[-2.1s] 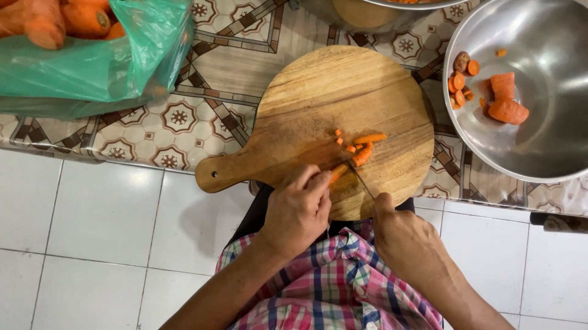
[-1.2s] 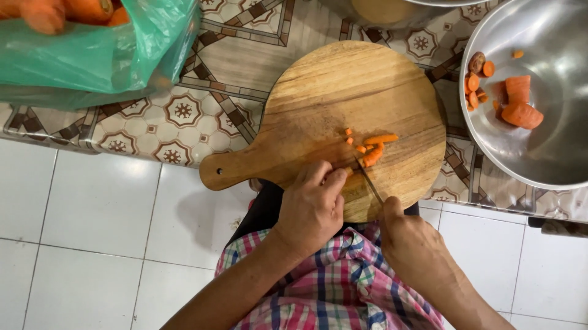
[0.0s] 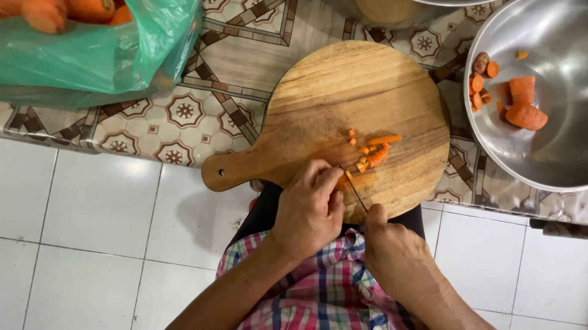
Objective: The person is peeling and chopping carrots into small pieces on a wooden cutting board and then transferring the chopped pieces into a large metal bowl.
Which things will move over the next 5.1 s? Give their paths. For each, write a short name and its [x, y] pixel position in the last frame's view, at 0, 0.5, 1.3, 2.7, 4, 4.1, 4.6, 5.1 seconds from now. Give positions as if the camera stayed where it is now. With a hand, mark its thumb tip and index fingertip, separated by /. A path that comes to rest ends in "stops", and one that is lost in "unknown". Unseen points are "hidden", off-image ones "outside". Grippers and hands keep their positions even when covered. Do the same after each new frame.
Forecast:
yellow-handled knife: [360, 201] [367, 200] [364, 201] [347, 204] [383, 184] [381, 187] [386, 186] [379, 193]
thin carrot stick: [385, 139] [385, 139] [385, 139] [385, 139] [340, 170] [337, 168] [335, 167] hidden
left hand: [338, 192]/[339, 175] [326, 185]/[331, 188] [326, 185]/[332, 177] [328, 184]/[330, 184] [317, 173]/[330, 158] [314, 163]/[323, 152] [332, 167]/[321, 172] [337, 167]/[338, 162]
right hand: [379, 234]/[376, 233] [387, 234]/[382, 233] [367, 224]/[375, 231] [371, 232]/[358, 232] [387, 209]/[394, 208] [385, 211]/[392, 215] [388, 210]/[399, 220] [382, 218]/[390, 226]

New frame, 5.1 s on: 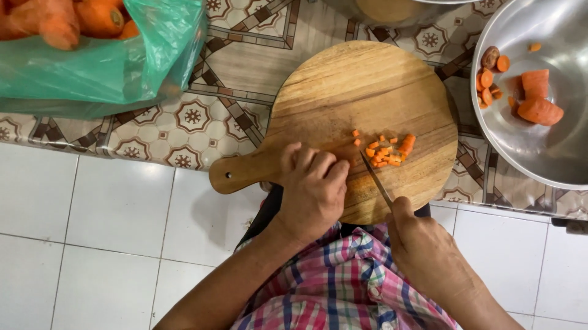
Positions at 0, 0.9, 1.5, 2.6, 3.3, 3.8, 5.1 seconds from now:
yellow-handled knife: [385, 194] [381, 192] [370, 190] [366, 197] [369, 193] [362, 199] [394, 197]
left hand: [341, 170]/[342, 165] [335, 178]/[341, 178] [329, 179]/[329, 180] [327, 180]/[328, 182] [325, 182]/[324, 187] [325, 180]/[324, 189] [259, 173]/[266, 132]
right hand: [388, 220]/[397, 227] [394, 221]/[397, 219] [386, 219]/[382, 227] [382, 224]/[384, 229] [371, 220]/[380, 223] [383, 228]/[380, 230] [405, 225]/[407, 228]

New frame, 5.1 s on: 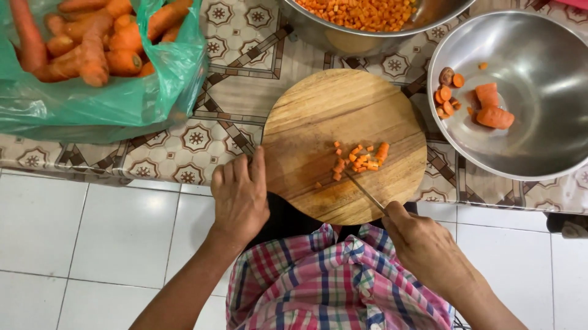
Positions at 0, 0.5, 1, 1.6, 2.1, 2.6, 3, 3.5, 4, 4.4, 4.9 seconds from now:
round wooden cutting board: [342, 147] [318, 182] [337, 97] [358, 29] [342, 31] [329, 53] [313, 98] [314, 101] [317, 161] [326, 160] [347, 152]
yellow-handled knife: [374, 200] [376, 234] [413, 125] outside outside outside outside outside [497, 68] [413, 181] [379, 191]
small pile of diced carrot: [361, 159] [340, 190] [381, 81] outside outside hidden hidden hidden hidden hidden hidden
left hand: [254, 186]/[258, 148] [219, 220]/[219, 181] [201, 125]/[199, 91] [212, 18]/[219, 11] [195, 19]/[203, 7] [182, 49]/[189, 36] [172, 131]/[173, 66] [172, 139]/[170, 77] [226, 191]/[220, 161] [239, 185]/[245, 154] [375, 131]/[380, 106]
right hand: [385, 224]/[388, 226] [393, 256]/[408, 259] [453, 132]/[436, 129] outside outside outside outside outside [514, 92]/[515, 98] [414, 182]/[420, 183] [388, 199]/[397, 182]

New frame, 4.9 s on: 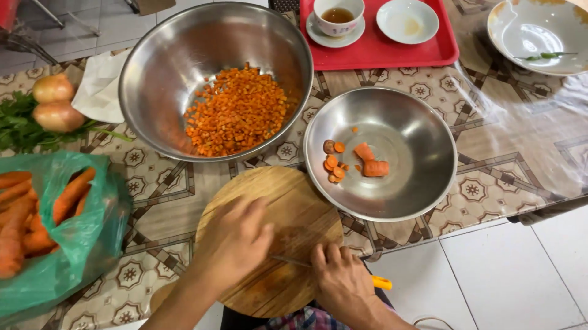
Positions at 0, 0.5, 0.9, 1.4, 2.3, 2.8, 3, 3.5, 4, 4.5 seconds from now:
yellow-handled knife: [308, 265] [312, 267] [324, 272] [313, 264] [295, 291] [288, 294] [288, 295] [289, 292] [293, 296] [291, 298]
tapered peeled carrot chunk: [376, 169] [332, 192] [279, 221] [265, 257] [268, 266] stops
left hand: [269, 225]/[268, 201] [375, 174]/[383, 168] [287, 228]/[280, 203] [263, 261]/[259, 242] [268, 263]/[264, 264] stops
right hand: [317, 269]/[321, 250] [322, 273]/[317, 251] [330, 287]/[338, 275] [324, 287]/[330, 289] [327, 329]/[312, 309] [327, 329]/[311, 316] outside/[312, 319] [323, 327]/[312, 319] stops

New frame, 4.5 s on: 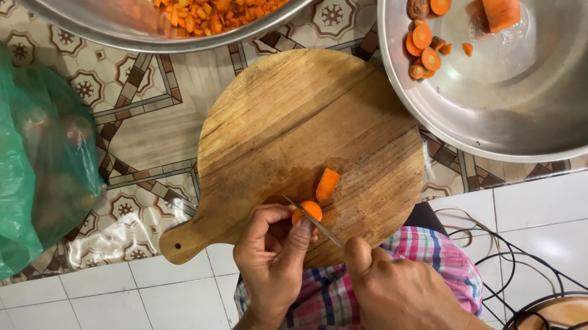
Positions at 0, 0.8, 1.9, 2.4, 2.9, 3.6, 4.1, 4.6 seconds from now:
yellow-handled knife: [332, 237] [334, 235] [341, 237] [333, 231] [331, 224] [346, 231] [336, 231] [336, 226]
right hand: [376, 277]/[364, 268] [379, 276]/[363, 263] [384, 274]/[363, 260] [380, 272]/[362, 261] [371, 251]/[359, 248] [384, 267]/[369, 261] [383, 267]/[364, 257] [376, 249]/[365, 251]

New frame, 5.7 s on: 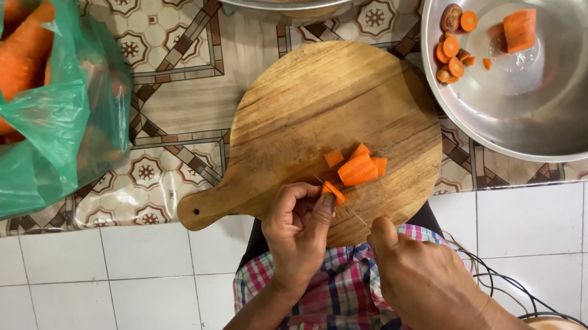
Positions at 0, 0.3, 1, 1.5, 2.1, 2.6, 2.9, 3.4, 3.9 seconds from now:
yellow-handled knife: [360, 219] [352, 211] [356, 208] [358, 216] [352, 209] [346, 206] [353, 208] [363, 213] [357, 208]
tapered peeled carrot chunk: [333, 192] [332, 191] [331, 192] [331, 193] [331, 194] [328, 197] [333, 209] [355, 207] [319, 210]
left hand: [332, 197]/[323, 195] [331, 196]/[325, 197] [330, 196]/[325, 193] [331, 197]/[323, 195] [331, 199]/[325, 196] [327, 198]/[321, 191] [326, 210]/[326, 195] [348, 211]/[356, 201] [325, 208]/[321, 198]
right hand: [401, 260]/[385, 251] [393, 246]/[379, 244] [389, 238]/[379, 237] [400, 257]/[385, 249] [395, 248]/[379, 243] [378, 222]/[368, 227] [391, 239]/[376, 237] [397, 246]/[386, 236] [397, 241]/[379, 240]

